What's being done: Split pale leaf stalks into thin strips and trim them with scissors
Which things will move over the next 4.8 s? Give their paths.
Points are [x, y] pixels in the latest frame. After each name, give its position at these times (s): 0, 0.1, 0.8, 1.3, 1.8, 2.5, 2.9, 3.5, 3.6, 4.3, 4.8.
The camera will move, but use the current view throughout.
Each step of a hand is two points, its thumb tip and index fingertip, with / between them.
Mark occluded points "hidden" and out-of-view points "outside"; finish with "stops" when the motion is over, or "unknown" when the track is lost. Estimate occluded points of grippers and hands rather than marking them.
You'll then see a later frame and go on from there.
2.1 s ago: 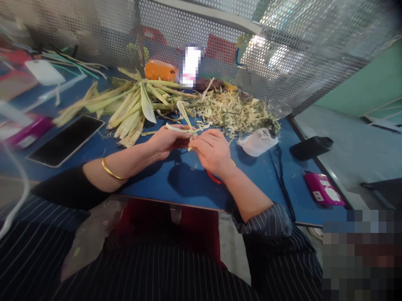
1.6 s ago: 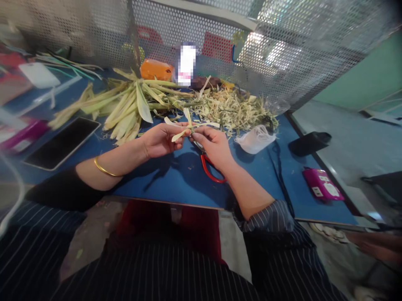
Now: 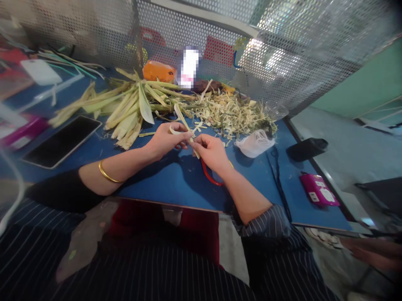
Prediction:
cross-shaped pale leaf-strip piece: [190, 135] [194, 133] [190, 134] [190, 132] [193, 141] [193, 140] [196, 157] [191, 141] [191, 141] [195, 139] [189, 133]
left hand: [196, 136]/[191, 135] [196, 133]/[194, 130] [194, 133]/[192, 136] [192, 130]/[193, 131] [196, 139]/[196, 140] [198, 138]/[195, 148] [200, 154]/[194, 164] [194, 138]/[197, 142] [195, 135]/[197, 141] [197, 140]/[199, 139] [192, 133]/[190, 133]
right hand: [190, 142]/[195, 149] [195, 139]/[198, 146] [193, 144]/[194, 149] [199, 135]/[197, 135] [190, 144]/[190, 151] [211, 128]/[206, 128] [196, 139]/[198, 141] [197, 142]/[194, 143] [196, 143]/[193, 144] [198, 139]/[200, 145] [194, 141]/[196, 142]

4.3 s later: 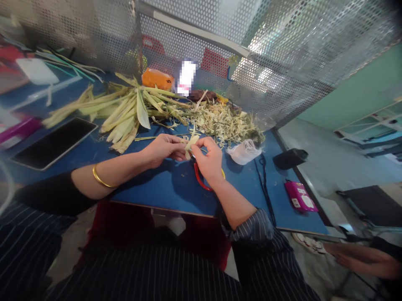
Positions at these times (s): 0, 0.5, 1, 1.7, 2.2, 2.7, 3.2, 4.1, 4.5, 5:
cross-shaped pale leaf-strip piece: [189, 145] [183, 140] [188, 147] [185, 139] [187, 140] [186, 142] [187, 144] [190, 150] [189, 154] [189, 148]
left hand: [191, 146]/[193, 146] [186, 140]/[185, 140] [190, 149]/[186, 154] [188, 140]/[183, 142] [190, 142]/[186, 141] [189, 142]/[185, 140] [189, 145]/[185, 141] [189, 150]/[188, 150] [185, 154]/[187, 146] [191, 148]/[185, 146]
right hand: [192, 146]/[194, 151] [188, 147]/[190, 148] [194, 143]/[193, 146] [193, 144]/[195, 143] [182, 152]/[183, 157] [195, 141]/[195, 145] [192, 144]/[191, 147] [190, 145]/[188, 147] [186, 149]/[190, 152] [189, 144]/[194, 149]

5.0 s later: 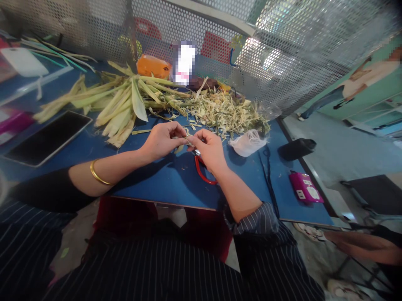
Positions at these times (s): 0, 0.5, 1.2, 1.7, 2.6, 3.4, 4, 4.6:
cross-shaped pale leaf-strip piece: [188, 140] [187, 136] [188, 140] [189, 146] [190, 157] [184, 133] stops
left hand: [190, 140]/[185, 138] [188, 137]/[183, 134] [188, 144]/[187, 142] [189, 149]/[189, 148] [194, 160]/[190, 163] [188, 138]/[185, 140] [189, 134]/[184, 136] [187, 127]/[185, 132]
right hand: [188, 136]/[193, 141] [191, 137]/[192, 139] [189, 139]/[189, 140] [190, 139]/[191, 142] [189, 137]/[191, 142] [181, 147]/[179, 147] [177, 155]/[176, 157] [183, 141]/[188, 146]

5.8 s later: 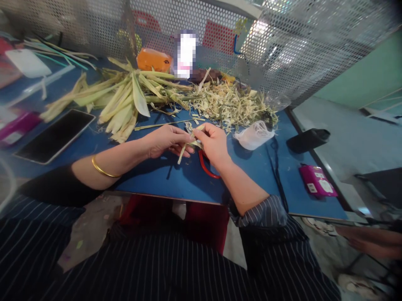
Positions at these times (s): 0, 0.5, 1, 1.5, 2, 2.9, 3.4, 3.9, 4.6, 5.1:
cross-shaped pale leaf-strip piece: [192, 142] [193, 135] [194, 146] [196, 150] [189, 132] [195, 151] [190, 124] [189, 122] [188, 122] [193, 128]
left hand: [198, 140]/[196, 144] [197, 139]/[196, 136] [196, 144]/[194, 146] [200, 147]/[196, 153] [194, 126]/[191, 137] [199, 148]/[193, 157] [196, 128]/[196, 126] [195, 127]/[193, 120] [190, 121]/[192, 119] [184, 104]/[195, 124]
right hand: [194, 130]/[196, 137] [201, 125]/[201, 133] [192, 131]/[194, 135] [195, 128]/[200, 136] [198, 125]/[199, 132] [190, 134]/[193, 139] [204, 124]/[201, 132] [188, 137]/[189, 144] [186, 139]/[188, 146] [199, 125]/[202, 127]

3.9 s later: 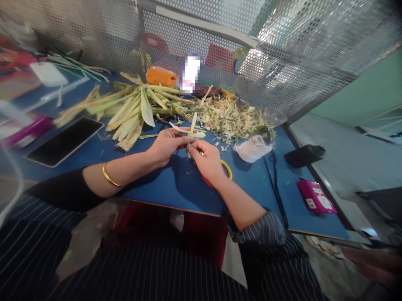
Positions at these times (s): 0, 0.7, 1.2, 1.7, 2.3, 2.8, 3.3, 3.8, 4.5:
cross-shaped pale leaf-strip piece: [192, 134] [191, 134] [195, 139] [199, 137] [192, 143] [193, 140] [191, 141] [197, 153] [189, 138]
left hand: [198, 139]/[195, 132] [193, 133]/[194, 131] [189, 118]/[198, 136] [193, 136]/[196, 134] [198, 144]/[197, 144] [196, 138]/[194, 144] [197, 144]/[191, 148] [200, 153]/[195, 159] [194, 141]/[191, 144]
right hand: [190, 147]/[191, 154] [188, 149]/[190, 156] [201, 137]/[204, 139] [205, 135]/[209, 138] [199, 140]/[200, 143] [209, 132]/[210, 134] [198, 142]/[200, 148] [199, 140]/[201, 145] [198, 141]/[198, 149]

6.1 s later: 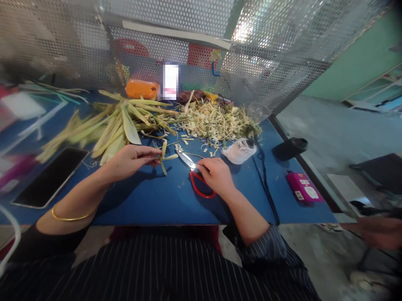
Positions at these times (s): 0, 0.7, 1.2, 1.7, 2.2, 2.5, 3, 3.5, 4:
cross-shaped pale leaf-strip piece: [163, 158] [162, 162] [170, 167] stops
small pale leaf scrap: hidden hidden hidden hidden hidden [255, 94] [202, 138] [179, 157] [201, 133]
left hand: [158, 158]/[164, 154] [156, 163]/[161, 157] [156, 164]/[160, 156] [152, 157]/[154, 150] [154, 157]/[156, 153] [151, 152]/[153, 151] [182, 149]/[181, 147] [176, 159]/[179, 161] [179, 155]/[180, 146]
right hand: [197, 165]/[197, 169] [198, 165]/[198, 169] [206, 157]/[204, 158] [242, 106]/[234, 106] [242, 109]/[238, 110] [258, 95]/[256, 93] [197, 142]/[201, 137] [180, 158]/[181, 157] [199, 134]/[198, 137]

